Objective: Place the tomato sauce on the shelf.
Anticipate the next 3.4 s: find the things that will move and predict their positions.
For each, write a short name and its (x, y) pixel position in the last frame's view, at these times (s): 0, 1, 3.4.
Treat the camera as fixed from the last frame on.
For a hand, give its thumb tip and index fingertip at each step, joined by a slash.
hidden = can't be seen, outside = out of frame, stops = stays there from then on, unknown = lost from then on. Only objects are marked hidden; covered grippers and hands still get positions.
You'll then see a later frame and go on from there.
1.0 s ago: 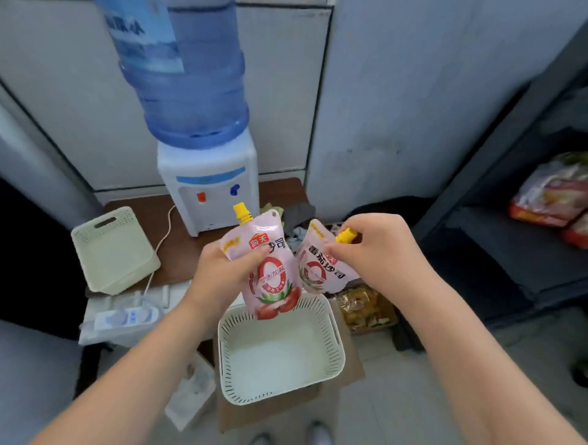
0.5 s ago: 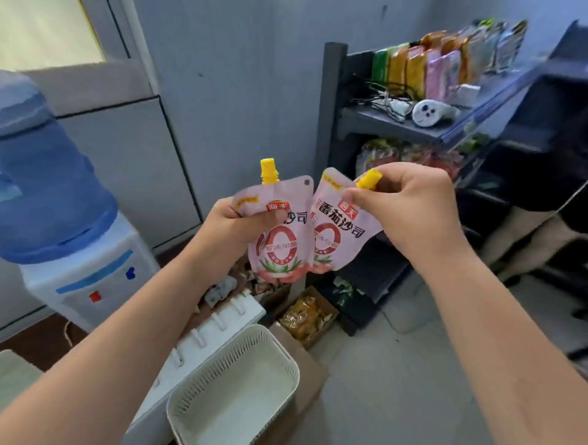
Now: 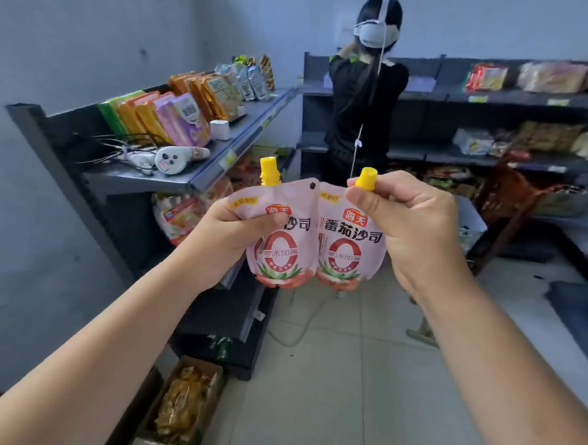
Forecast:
pink tomato sauce pouch: (277, 233) outside hidden
pink tomato sauce pouch: (351, 235) outside hidden
left hand: (282, 216)/(293, 202) outside unknown
right hand: (353, 188)/(356, 179) outside unknown

